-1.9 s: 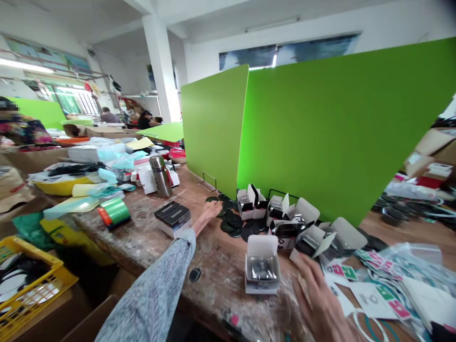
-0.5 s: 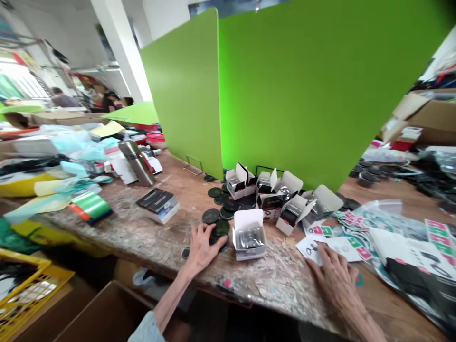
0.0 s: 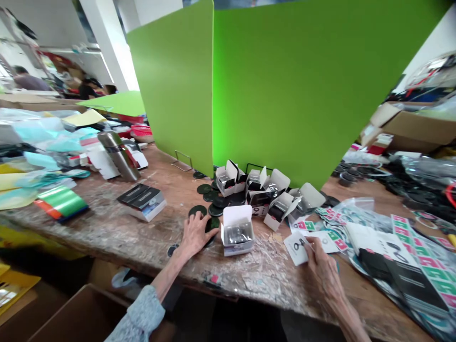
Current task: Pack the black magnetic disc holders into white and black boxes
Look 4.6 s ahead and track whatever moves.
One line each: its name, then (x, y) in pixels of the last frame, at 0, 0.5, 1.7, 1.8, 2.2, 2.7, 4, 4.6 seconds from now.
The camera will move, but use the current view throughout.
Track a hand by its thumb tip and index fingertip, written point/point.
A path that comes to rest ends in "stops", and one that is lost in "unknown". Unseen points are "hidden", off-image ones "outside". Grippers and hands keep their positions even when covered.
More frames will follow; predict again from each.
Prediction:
white and black box: (237, 234) (237, 234) (242, 236) (243, 236) (241, 237) (243, 235) (244, 239) (222, 229)
black magnetic disc: (212, 223) (192, 209) (241, 234) (240, 234) hidden hidden hidden hidden
white instruction card: (298, 247) (314, 236) hidden hidden hidden hidden hidden hidden
left hand: (215, 228)/(212, 219) (187, 207)/(189, 210) (236, 242)/(231, 225) (236, 241)/(230, 225) (237, 242)/(230, 228) (236, 246)/(230, 230) (234, 241)/(243, 234) (213, 233)/(218, 225)
right hand: (306, 245)/(304, 242) (324, 240)/(322, 241) (255, 232)/(243, 222) (251, 233)/(244, 223) (250, 235)/(241, 228) (253, 242)/(243, 232) (256, 244)/(247, 230) (273, 230)/(271, 213)

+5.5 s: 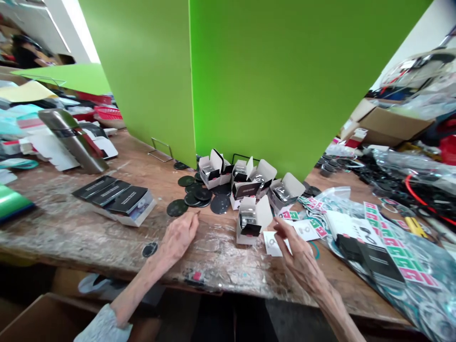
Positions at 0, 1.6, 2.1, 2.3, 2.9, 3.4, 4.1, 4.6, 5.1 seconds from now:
white and black box: (250, 222) (253, 244) (254, 241) (251, 239) (256, 245) (254, 248) (251, 246) (136, 247) (142, 215)
black magnetic disc: (190, 219) (252, 247) (256, 237) hidden hidden hidden hidden hidden hidden
right hand: (277, 244)/(273, 223) (273, 249)/(255, 241) (268, 247)/(255, 231) (256, 253)/(249, 237) (269, 246)/(271, 227) (263, 261)/(258, 240) (270, 263)/(255, 245) (167, 268)/(162, 240) (210, 210)/(213, 194)

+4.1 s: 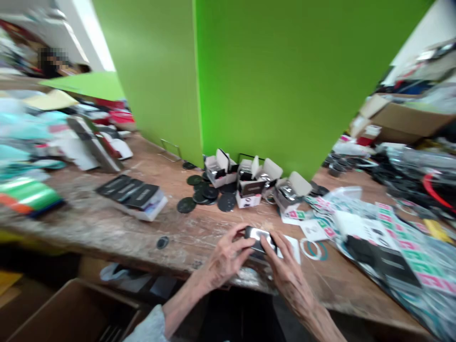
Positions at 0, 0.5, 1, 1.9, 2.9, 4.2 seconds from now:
white and black box: (259, 242) (157, 236) (161, 208) stops
white and black box: (249, 192) (249, 192) (249, 192) (263, 238) stops
white instruction card: (291, 249) (291, 249) (291, 249) (290, 248) (302, 218) hidden
left hand: (252, 252)/(260, 245) (149, 243)/(143, 237) (198, 209)/(199, 202) (250, 259)/(255, 228) (219, 188)/(221, 184) (254, 241)/(252, 227)
right hand: (278, 259)/(264, 241) (182, 257)/(178, 232) (221, 206)/(224, 191) (295, 245)/(289, 229) (311, 216)/(309, 217) (272, 235)/(264, 221)

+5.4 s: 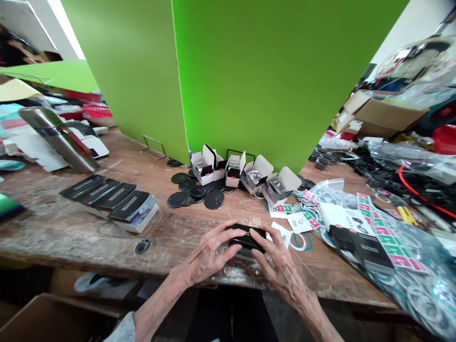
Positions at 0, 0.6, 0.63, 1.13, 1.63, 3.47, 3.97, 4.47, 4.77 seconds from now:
white and black box: (247, 238) (249, 242) (249, 242) (248, 242) (243, 244) (74, 229) stops
white and black box: (281, 187) (281, 187) (281, 187) (281, 187) (281, 187) (250, 226) (242, 242) stops
black magnetic disc: (177, 199) (177, 199) (177, 199) (177, 199) (177, 199) (177, 199) (179, 201) (222, 192) (251, 196)
white instruction card: (281, 234) (281, 234) (281, 234) (281, 234) (281, 234) hidden (277, 240) (265, 207) (261, 190)
left hand: (235, 246)/(245, 234) (235, 250)/(246, 238) (235, 250)/(246, 239) (233, 251)/(243, 247) (237, 258)/(244, 252) (246, 243)/(240, 212) (189, 204)/(188, 193) (221, 188)/(220, 189) (242, 191)/(239, 192)
right hand: (256, 252)/(251, 231) (258, 254)/(249, 234) (258, 256)/(249, 234) (263, 253)/(250, 243) (262, 262)/(250, 249) (275, 223)/(270, 213) (276, 240)/(276, 229) (272, 205)/(273, 205) (259, 191)/(259, 191)

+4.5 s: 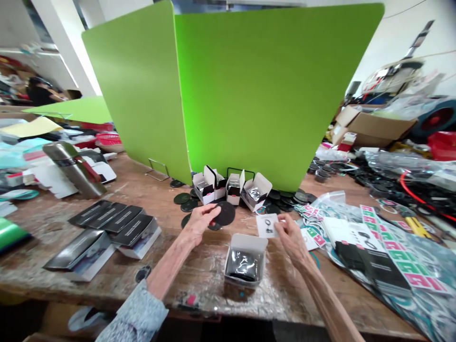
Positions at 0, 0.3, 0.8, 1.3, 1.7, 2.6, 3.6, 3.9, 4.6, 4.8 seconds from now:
white and black box: (244, 263) (244, 263) (247, 263) (244, 261) (247, 264) (246, 267) (237, 269) (120, 289) (107, 257) (107, 257)
black magnetic disc: (224, 213) (251, 216) (242, 265) hidden hidden hidden hidden hidden hidden hidden
white instruction card: (267, 225) (261, 209) hidden hidden hidden hidden hidden hidden hidden hidden
left hand: (222, 208)/(222, 209) (242, 211)/(240, 211) (239, 269)/(234, 249) (237, 271)/(227, 251) (239, 282)/(241, 262) (237, 282)/(237, 253) (223, 288)/(226, 274) (116, 302)/(107, 295) (234, 236)/(235, 232) (248, 227)/(248, 223)
right hand: (274, 223)/(275, 223) (259, 211)/(259, 209) (261, 261)/(244, 260) (246, 272)/(238, 260) (255, 290)/(241, 275) (256, 284)/(252, 257) (250, 283)/(242, 258) (144, 286)/(142, 268) (261, 205)/(264, 204) (268, 188)/(266, 192)

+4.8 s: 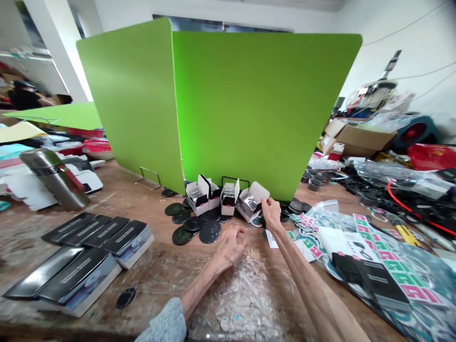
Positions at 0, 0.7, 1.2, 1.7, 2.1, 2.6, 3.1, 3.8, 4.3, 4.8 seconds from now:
white and black box: (252, 202) (242, 271) (239, 274) (239, 274) (239, 274) (239, 273) (239, 276) (243, 282) (241, 281) (215, 286)
black magnetic disc: (209, 232) (209, 232) (213, 230) (219, 220) (253, 219) (235, 278) hidden hidden hidden hidden
white instruction card: (305, 250) (305, 250) (297, 250) (300, 243) (265, 220) hidden hidden hidden hidden hidden
left hand: (245, 239)/(245, 234) (240, 301)/(235, 258) (218, 236)/(216, 226) (221, 212)/(221, 212) (254, 209)/(251, 208) (232, 280)/(229, 262) (230, 290)/(220, 264) (235, 302)/(234, 272) (227, 295)/(238, 281) (204, 310)/(207, 294)
right hand: (265, 197)/(263, 202) (286, 250)/(283, 243) (298, 255)/(305, 247) (304, 237)/(305, 240) (264, 214)/(262, 209) (244, 271)/(227, 267) (254, 286)/(240, 266) (257, 299)/(251, 269) (257, 296)/(245, 273) (232, 298)/(234, 264)

